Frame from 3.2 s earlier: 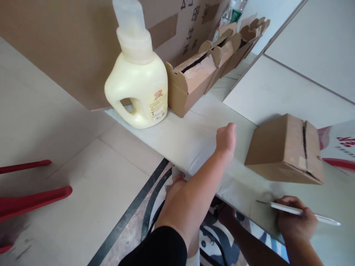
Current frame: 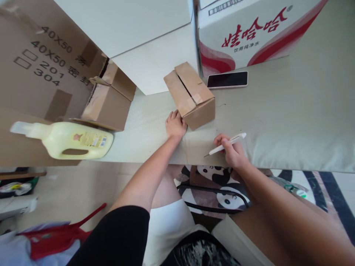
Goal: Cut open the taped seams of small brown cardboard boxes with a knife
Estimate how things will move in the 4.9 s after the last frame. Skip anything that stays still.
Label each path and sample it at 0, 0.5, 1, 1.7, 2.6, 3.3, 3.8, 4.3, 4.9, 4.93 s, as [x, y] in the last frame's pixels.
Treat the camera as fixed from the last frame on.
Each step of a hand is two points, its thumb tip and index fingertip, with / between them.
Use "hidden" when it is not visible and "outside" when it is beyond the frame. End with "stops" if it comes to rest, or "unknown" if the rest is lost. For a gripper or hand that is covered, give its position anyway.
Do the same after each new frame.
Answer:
right hand: [220, 138]/[214, 147] [217, 139]/[212, 147] [216, 140]/[212, 148] [213, 140]/[213, 148] stops

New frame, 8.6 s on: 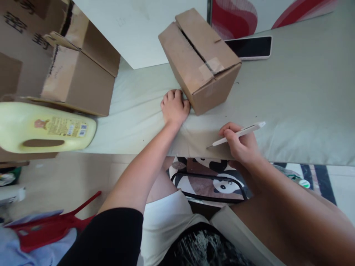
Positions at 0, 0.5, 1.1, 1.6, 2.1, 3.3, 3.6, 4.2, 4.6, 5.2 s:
white utility knife: [237, 134] [236, 135] [234, 134] [234, 134] [234, 135] [234, 135] [234, 135] [240, 131] [240, 131] [226, 131]
right hand: [223, 131]/[223, 140] [222, 132]/[222, 140] [221, 131]/[222, 140] [222, 131]/[221, 140] [222, 132]/[222, 140] [222, 131]/[222, 140] [222, 131]/[221, 140] [228, 128]/[225, 137] [229, 126]/[224, 136] [216, 126]/[213, 136]

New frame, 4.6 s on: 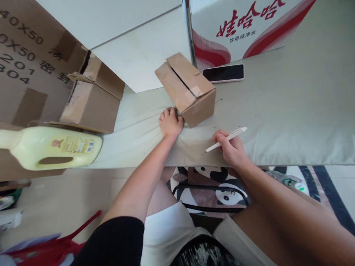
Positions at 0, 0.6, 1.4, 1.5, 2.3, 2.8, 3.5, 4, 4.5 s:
white utility knife: [225, 140] [213, 141] [212, 140] [211, 139] [192, 143] [193, 143] stops
left hand: [178, 117]/[177, 112] [178, 117]/[177, 111] [178, 117]/[177, 111] [178, 116]/[177, 112] [164, 130]/[170, 130] [154, 127]/[159, 130] [155, 125]/[159, 127] [162, 124]/[167, 125] [129, 123]/[135, 123]
right hand: [216, 137]/[214, 145] [204, 137]/[203, 146] [203, 136]/[202, 144] [201, 135]/[201, 144] [183, 137]/[186, 138] unknown

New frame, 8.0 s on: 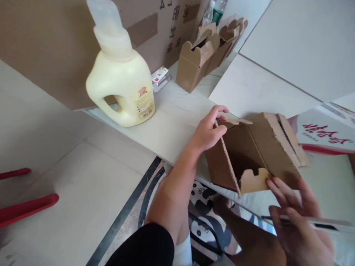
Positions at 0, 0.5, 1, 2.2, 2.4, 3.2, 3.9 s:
white utility knife: [308, 223] [282, 214] [307, 231] [307, 201] [312, 199] [313, 166] [276, 164]
small brown box with rounded tabs: [250, 157] [248, 158] [243, 159] [284, 133] [259, 151] [239, 166] [237, 166]
left hand: [223, 128]/[228, 114] [241, 124]/[241, 110] [230, 131]/[239, 129] unknown
right hand: [281, 202]/[291, 178] [262, 198]/[261, 187] [275, 206]/[267, 205] [305, 197]/[279, 178] [309, 190]/[279, 179] [342, 181]/[328, 169] [256, 153]/[258, 150]

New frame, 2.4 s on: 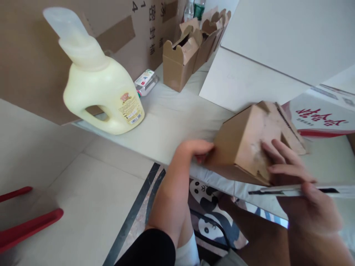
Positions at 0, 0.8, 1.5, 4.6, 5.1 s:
white utility knife: [302, 191] [303, 155] [268, 157] [290, 185] [290, 185]
small brown box with rounded tabs: [247, 146] [232, 163] [232, 165] [253, 156] [248, 155]
left hand: [217, 145]/[212, 153] [231, 138]/[227, 114] [233, 137]/[232, 122] [242, 148]/[233, 133] [224, 142]/[222, 137]
right hand: [299, 182]/[270, 172] [332, 168]/[318, 157] [247, 147]/[250, 143] [274, 183]/[281, 170] [271, 182]/[281, 170]

